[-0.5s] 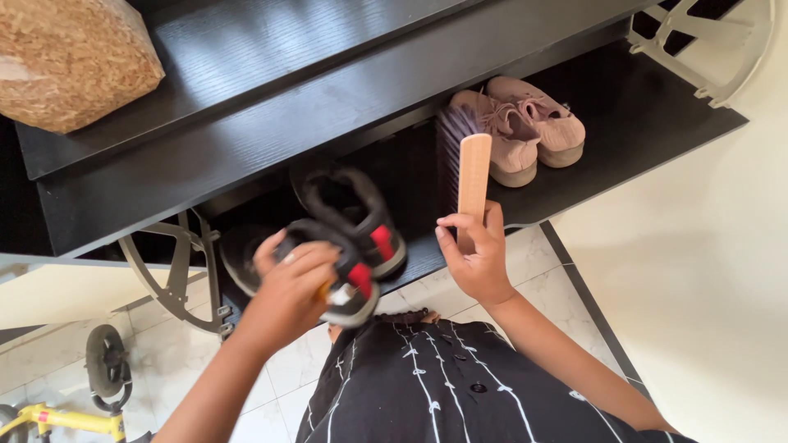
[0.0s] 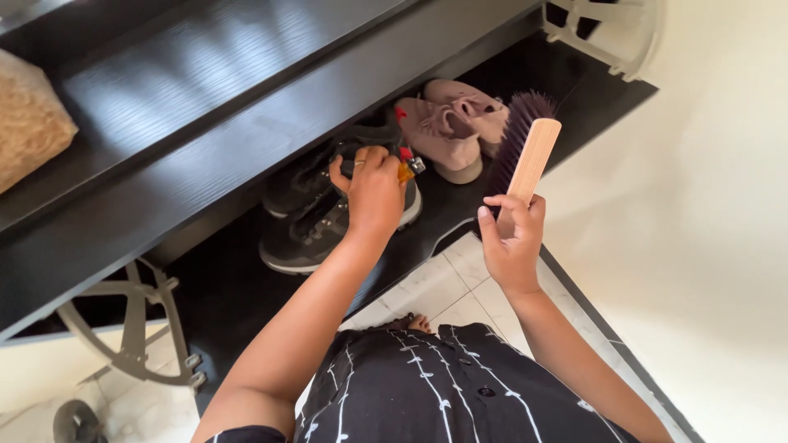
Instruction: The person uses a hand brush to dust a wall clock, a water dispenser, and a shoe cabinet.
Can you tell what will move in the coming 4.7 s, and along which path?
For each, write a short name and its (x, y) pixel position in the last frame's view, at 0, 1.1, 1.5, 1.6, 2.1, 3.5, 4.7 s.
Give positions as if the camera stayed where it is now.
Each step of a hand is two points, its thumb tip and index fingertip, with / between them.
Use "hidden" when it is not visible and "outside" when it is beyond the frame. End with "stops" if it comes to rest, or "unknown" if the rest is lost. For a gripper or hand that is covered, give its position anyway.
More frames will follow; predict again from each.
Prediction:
wooden hand brush: (524, 160) (491, 225) (494, 174) (496, 171) (495, 174) (292, 329) (444, 217)
pair of black sneakers: (330, 207) (373, 196) (373, 196) (373, 196) hidden hidden hidden
orange lighter: (409, 170) (408, 278) (372, 244) (368, 241) (331, 183) (251, 299) (328, 313)
black tilt-out shoe cabinet door: (412, 234) (411, 229) (393, 214) (391, 212) (354, 194) (319, 187) (319, 187)
left hand: (403, 183)/(397, 168) (390, 264)/(388, 274) (364, 236)/(368, 234) (362, 234)/(362, 235) (336, 188)/(314, 190) (262, 273)/(244, 285) (336, 312)/(333, 305)
right hand: (481, 211)/(488, 203) (493, 194)/(484, 205) (484, 140)/(484, 155) (484, 138)/(483, 153) (483, 165)/(483, 169) (301, 321)/(299, 319) (457, 241)/(463, 233)

